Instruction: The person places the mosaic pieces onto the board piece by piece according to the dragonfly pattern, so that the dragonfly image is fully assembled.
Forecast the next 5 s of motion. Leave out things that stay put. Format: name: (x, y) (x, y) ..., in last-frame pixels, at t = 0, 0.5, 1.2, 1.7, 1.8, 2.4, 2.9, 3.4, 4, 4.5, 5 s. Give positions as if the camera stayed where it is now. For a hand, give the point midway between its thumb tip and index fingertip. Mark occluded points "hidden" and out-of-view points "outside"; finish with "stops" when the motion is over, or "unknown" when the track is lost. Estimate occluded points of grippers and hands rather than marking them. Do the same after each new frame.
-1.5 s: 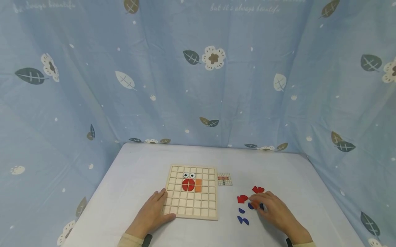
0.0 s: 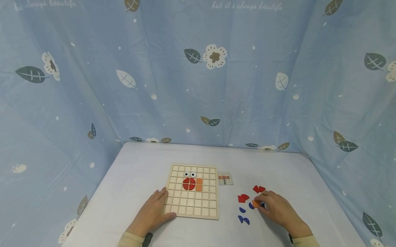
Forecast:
orange square tile: (256, 204) (255, 204) (248, 195) (234, 188) (230, 185) (219, 175) (203, 170) (190, 168) (187, 172) (185, 174) (183, 174)
right hand: (256, 209) (255, 209) (248, 199) (234, 191) (230, 189) (218, 178) (203, 173) (189, 171) (185, 175) (183, 177) (180, 177)

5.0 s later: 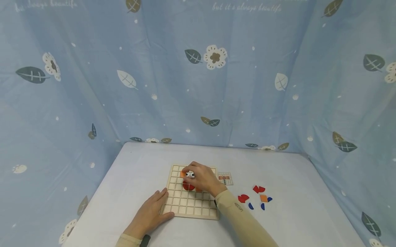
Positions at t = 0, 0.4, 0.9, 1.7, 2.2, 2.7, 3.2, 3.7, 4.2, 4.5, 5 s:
right hand: (181, 177) (177, 178) (176, 180) (176, 181) (176, 182) (177, 179) (189, 177) (217, 181) (249, 189) (262, 195) (266, 203)

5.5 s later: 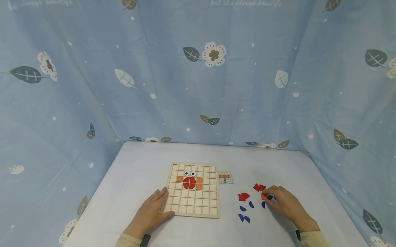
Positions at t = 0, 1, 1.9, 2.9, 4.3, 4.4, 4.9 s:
orange square tile: (264, 197) (265, 197) (261, 193) (233, 186) (190, 177) (188, 176) (181, 178)
right hand: (265, 202) (265, 201) (260, 197) (233, 190) (188, 179) (186, 179) (179, 181)

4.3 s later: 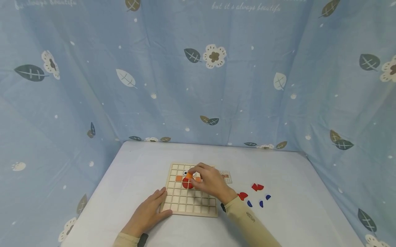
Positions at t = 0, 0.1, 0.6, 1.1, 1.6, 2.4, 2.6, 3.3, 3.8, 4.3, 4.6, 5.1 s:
orange square tile: (189, 176) (188, 175) (181, 177) (179, 183) stops
right hand: (188, 178) (186, 178) (179, 180) (176, 185) (177, 186) (176, 188) (176, 187) (188, 181) (220, 182) (249, 184) (255, 188) (254, 190)

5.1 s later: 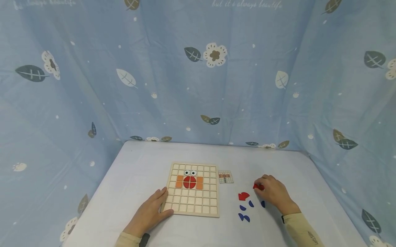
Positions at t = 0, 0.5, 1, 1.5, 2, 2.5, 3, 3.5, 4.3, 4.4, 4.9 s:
red quarter-circle tile: (256, 186) (251, 187) (251, 186) (249, 184) (241, 180) (230, 178) (221, 177) (212, 175) (207, 178) stops
right hand: (256, 190) (251, 192) (251, 191) (248, 188) (240, 184) (228, 181) (218, 180) (209, 178) (203, 180) stops

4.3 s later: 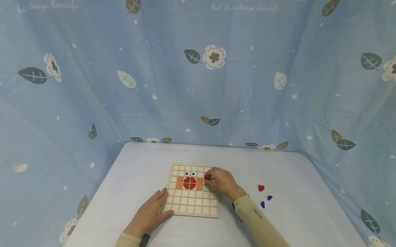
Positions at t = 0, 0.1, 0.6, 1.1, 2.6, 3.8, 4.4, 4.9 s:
right hand: (203, 181) (203, 182) (202, 183) (202, 184) (235, 180) (263, 192) (258, 192) (257, 192)

